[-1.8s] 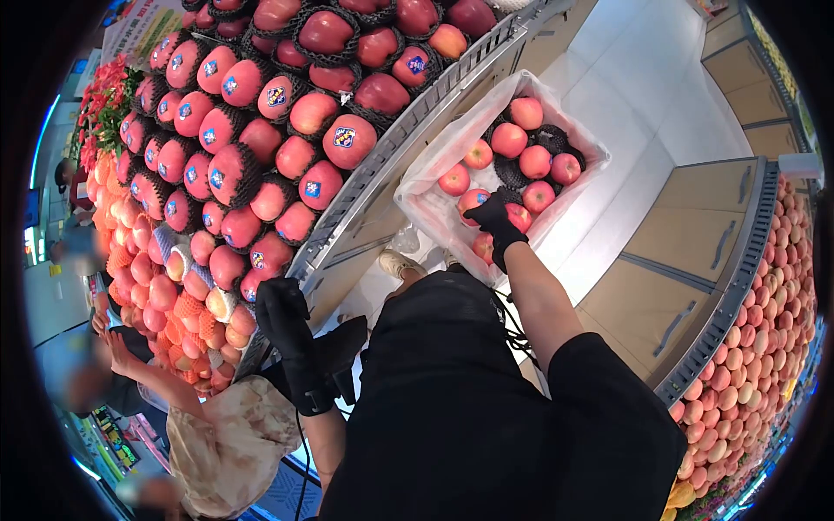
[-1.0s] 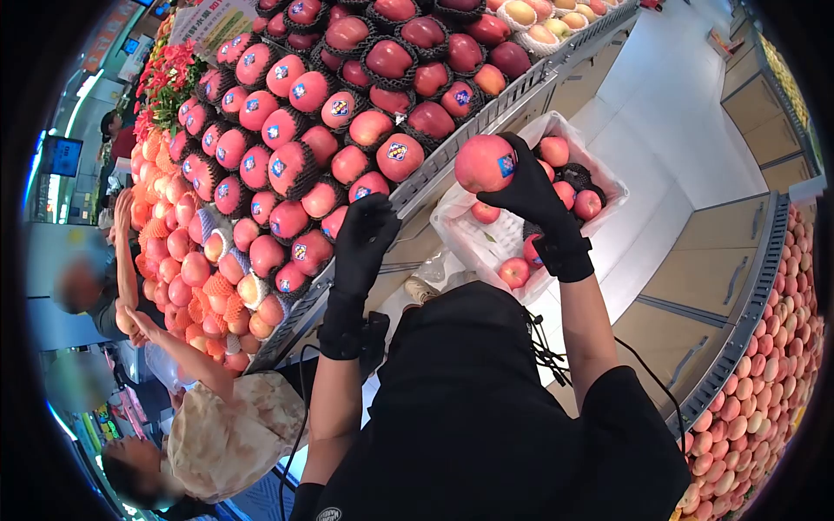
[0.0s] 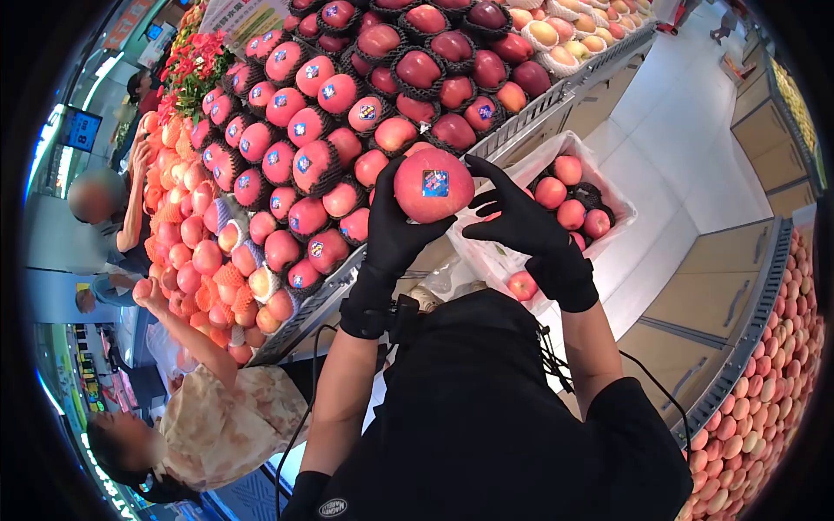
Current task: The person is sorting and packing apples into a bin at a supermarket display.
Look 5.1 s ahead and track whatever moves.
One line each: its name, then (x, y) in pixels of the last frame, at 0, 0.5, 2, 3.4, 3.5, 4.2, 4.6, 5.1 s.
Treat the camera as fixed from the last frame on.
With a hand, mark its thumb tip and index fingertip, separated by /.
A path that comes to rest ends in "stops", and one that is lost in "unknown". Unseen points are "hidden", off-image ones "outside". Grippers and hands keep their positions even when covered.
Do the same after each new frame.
large red apple with blue sticker: (433, 185) (437, 170) (451, 189) (448, 194) (446, 198) (426, 174) (424, 176) (440, 190)
left hand: (454, 217)/(406, 160) (462, 212)/(408, 158) (449, 237)/(421, 150) (456, 236)/(431, 152) (456, 236)/(431, 157) (423, 193)/(424, 177) (407, 196)/(420, 182) (439, 222)/(427, 184)
right hand: (465, 236)/(466, 161) (430, 206)/(458, 150) (451, 235)/(459, 147) (461, 222)/(448, 154) (458, 226)/(445, 153) (470, 182)/(465, 151) (481, 165)/(471, 153) (448, 222)/(446, 146)

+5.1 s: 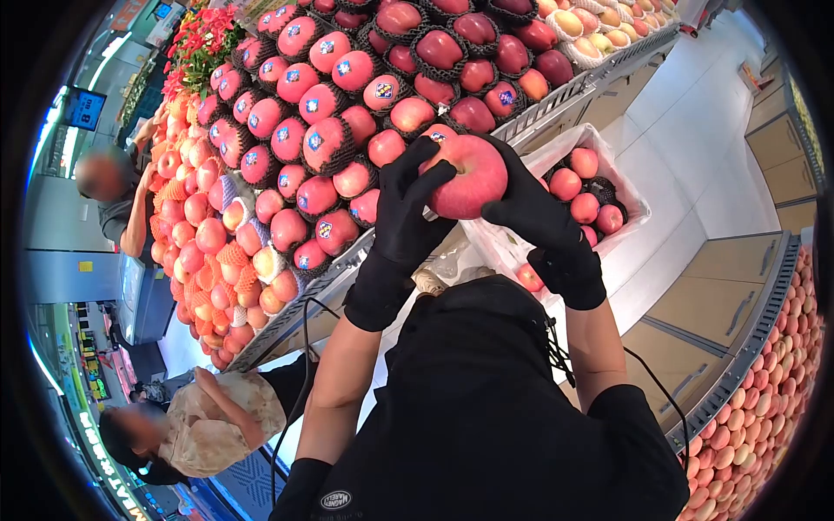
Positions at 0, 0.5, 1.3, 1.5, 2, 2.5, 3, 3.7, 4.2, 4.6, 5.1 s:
large red apple with blue sticker: (464, 176) (451, 179) (461, 175) (456, 189) (437, 198) (417, 217) (403, 223) (367, 210) (329, 197) (288, 200) (256, 216)
black foam fruit net: (601, 190) (601, 190) (601, 190) (601, 190) (601, 190) (601, 190) (599, 179) (591, 160) (504, 110) (381, 121) (233, 141)
left hand: (460, 210)/(451, 169) (469, 227)/(424, 153) (463, 240)/(419, 143) (472, 246)/(441, 143) (456, 233)/(416, 167) (426, 250)/(381, 188) (428, 258)/(379, 193) (387, 244)/(339, 193) (339, 227)/(292, 189) (304, 229)/(264, 191) (270, 237)/(241, 199)
right hand: (472, 211)/(472, 130) (477, 225)/(475, 137) (456, 221)/(477, 132) (459, 225)/(460, 138) (524, 197)/(519, 176) (563, 220)/(565, 218) (578, 197)/(582, 190) (600, 181)/(601, 177) (562, 153)/(554, 152) (460, 144)/(457, 134) (321, 148)/(333, 133)

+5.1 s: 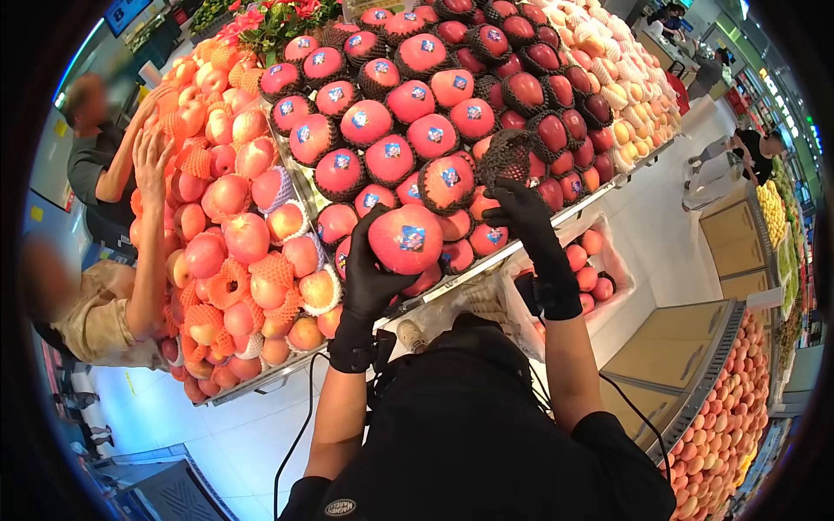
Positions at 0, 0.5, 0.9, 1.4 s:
large red apple with blue sticker: (405, 240) (434, 215) (453, 195) (467, 184)
black foam fruit net: (504, 159) (443, 128) (479, 105) (431, 116)
left hand: (423, 271)/(382, 212) (433, 246)/(418, 184) (432, 195)/(425, 151) (401, 150)/(397, 142)
right hand: (496, 194)/(491, 181) (442, 206)/(430, 168) (448, 199)/(451, 156) (471, 187)/(474, 144)

